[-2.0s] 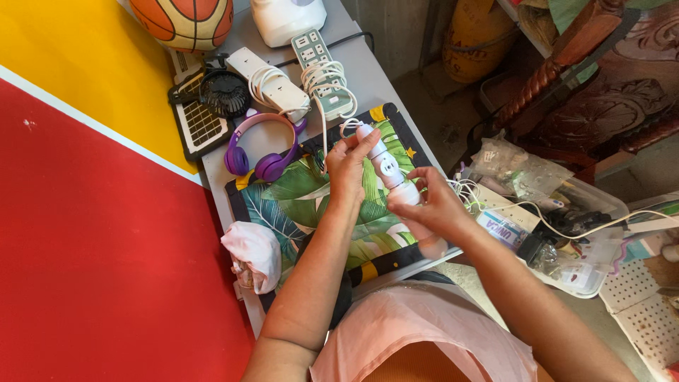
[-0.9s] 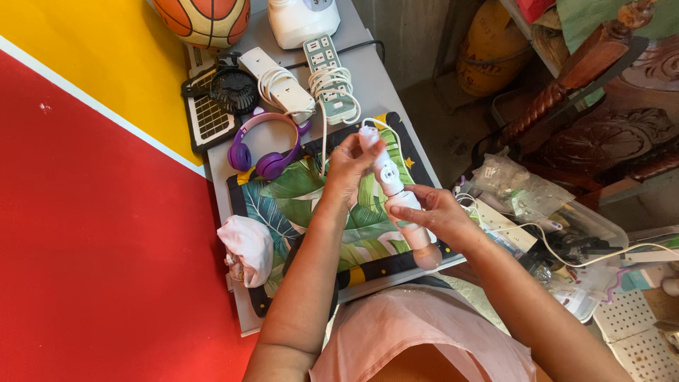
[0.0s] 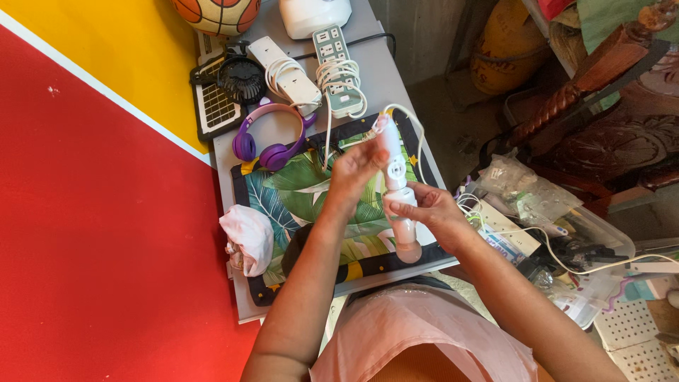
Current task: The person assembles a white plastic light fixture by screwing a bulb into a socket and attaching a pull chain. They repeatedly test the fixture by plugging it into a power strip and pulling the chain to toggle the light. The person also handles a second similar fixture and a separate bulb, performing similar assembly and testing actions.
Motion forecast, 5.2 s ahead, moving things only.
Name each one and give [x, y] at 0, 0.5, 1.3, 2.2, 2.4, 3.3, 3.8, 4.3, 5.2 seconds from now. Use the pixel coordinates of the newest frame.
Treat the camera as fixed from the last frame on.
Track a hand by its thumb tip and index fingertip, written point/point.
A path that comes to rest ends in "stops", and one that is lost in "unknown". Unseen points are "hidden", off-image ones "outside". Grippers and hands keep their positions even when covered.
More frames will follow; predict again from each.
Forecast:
white corded lamp socket: [392, 152] [388, 148] [406, 137] [407, 159] [405, 160] [404, 152] [398, 149] [391, 153] [381, 152]
white screw-in socket adapter: [402, 214] [397, 217] [390, 197] [381, 203] [382, 205] [383, 204] [378, 210] [379, 218] [367, 217]
white light bulb: [408, 251] [405, 259] [383, 222] hidden hidden [370, 248] [366, 247] [369, 258] [354, 256]
left hand: [385, 155]/[386, 141] [386, 181]/[396, 172] [405, 216]/[366, 187] [399, 213]/[372, 187] [399, 212]/[373, 187] [404, 213]/[383, 190] [394, 205]/[381, 187] [378, 201]/[382, 196] [368, 205]/[374, 199]
right hand: [394, 207]/[390, 189] [399, 202]/[385, 193] [393, 192]/[393, 179] [407, 164]/[407, 159] [403, 168]/[404, 161] [401, 168]/[401, 157] [397, 164]/[394, 154] [391, 166]/[389, 159] [384, 162]/[382, 157]

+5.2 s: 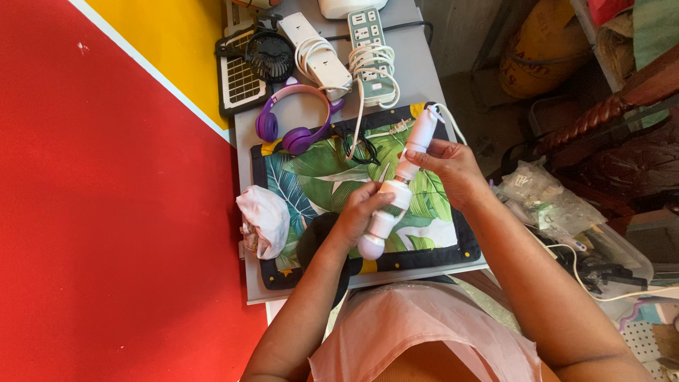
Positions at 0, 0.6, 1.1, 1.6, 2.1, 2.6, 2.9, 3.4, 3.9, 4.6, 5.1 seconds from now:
white corded lamp socket: [418, 142] [398, 166] [389, 209] stops
white screw-in socket adapter: [387, 208] [360, 196] [344, 178] [352, 178] [369, 197] [368, 191] [378, 190] [383, 197] [382, 194] [369, 194] [373, 194]
white light bulb: [370, 246] [360, 239] [366, 215] [394, 201] [390, 233] [382, 234] [393, 232] [402, 237] [405, 233] [383, 232] [384, 226]
left hand: [390, 195]/[396, 190] [351, 184]/[361, 177] [322, 167]/[340, 162] [332, 167]/[346, 163] [348, 169]/[377, 177] [348, 164]/[376, 175] [363, 167]/[385, 174] [372, 174]/[386, 178] [368, 174]/[384, 179] [354, 173]/[369, 177] [357, 171]/[380, 183]
right hand: [411, 153]/[409, 148] [396, 186]/[406, 177] [386, 186]/[379, 181] [403, 180]/[386, 201] [372, 187]/[374, 176] [388, 173]/[384, 168] [388, 184]/[389, 171] [388, 191]/[391, 177] [395, 182]/[393, 170] [405, 183]/[400, 177] [391, 190]/[387, 183]

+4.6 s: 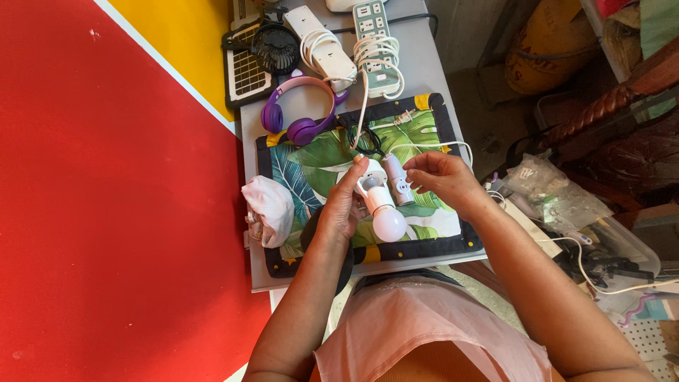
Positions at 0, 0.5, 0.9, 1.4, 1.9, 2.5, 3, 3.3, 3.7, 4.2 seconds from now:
white corded lamp socket: [398, 178] [398, 178] [398, 178] [398, 178] [398, 178] [398, 178] [398, 178] [398, 178] [398, 178] [436, 159]
white screw-in socket adapter: [375, 185] [379, 186] [380, 186] [350, 183] [346, 176] [343, 175] [332, 174] [333, 172] [347, 165] [347, 165]
white light bulb: [388, 223] [389, 217] [390, 218] [376, 217] [384, 199] [385, 194] [391, 190] [439, 191] [447, 206] [447, 205]
left hand: [360, 163]/[375, 169] [363, 161]/[386, 174] [363, 162]/[386, 170] [350, 169]/[346, 176] [337, 163]/[341, 162] [328, 160]/[334, 160] [317, 162]/[322, 163] [336, 154]/[321, 170] [393, 167]/[378, 178] [396, 150]/[389, 168]
right hand: [411, 175]/[406, 169] [397, 180]/[392, 174] [404, 179]/[398, 172] [406, 189]/[418, 189] [391, 186]/[379, 203] [392, 190]/[380, 187] [388, 204]/[394, 184] [427, 204]/[436, 182] [443, 216]/[455, 198] [441, 220]/[458, 198]

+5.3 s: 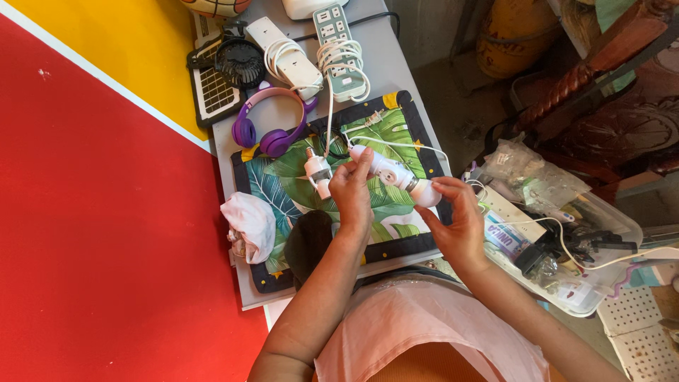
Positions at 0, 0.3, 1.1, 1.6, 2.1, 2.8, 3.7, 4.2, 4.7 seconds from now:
left hand: [365, 153]/[366, 160] [364, 155]/[365, 167] [360, 159]/[361, 171] [370, 160]/[370, 164] [365, 159]/[365, 171] [370, 160]/[373, 164] [372, 167]/[373, 157] [364, 163]/[365, 158] [367, 162]/[363, 152]
right hand: [419, 209]/[435, 187] [417, 212]/[433, 189] [417, 211]/[431, 184] [432, 196]/[427, 186] [417, 210]/[431, 179] [428, 200]/[431, 184] [445, 188]/[430, 200] [438, 189]/[421, 203] [428, 194]/[434, 175]

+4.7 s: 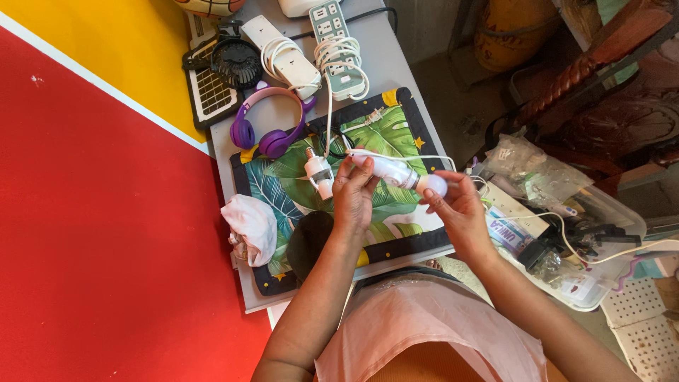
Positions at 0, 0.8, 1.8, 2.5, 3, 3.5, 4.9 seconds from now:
white light bulb: [432, 187] [483, 163] [441, 184] [442, 191] [441, 187] [443, 191] [406, 210]
left hand: [366, 162]/[362, 153] [362, 170]/[363, 151] [366, 164]/[372, 155] [370, 167]/[374, 159] [368, 168]/[371, 163] [372, 169]/[376, 165] [374, 175]/[362, 163]
right hand: [428, 193]/[434, 174] [471, 184]/[492, 143] [438, 200]/[456, 171] [453, 187]/[449, 194] [449, 192]/[446, 187] [449, 200]/[450, 191] [417, 220]/[429, 214]

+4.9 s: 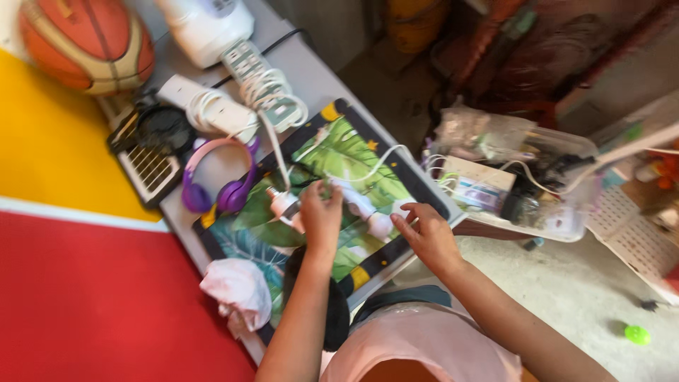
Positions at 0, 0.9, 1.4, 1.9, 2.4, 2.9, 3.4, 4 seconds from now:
left hand: [339, 189]/[325, 182] outside outside outside outside outside outside outside
right hand: [395, 218]/[404, 207] outside outside outside outside outside outside outside

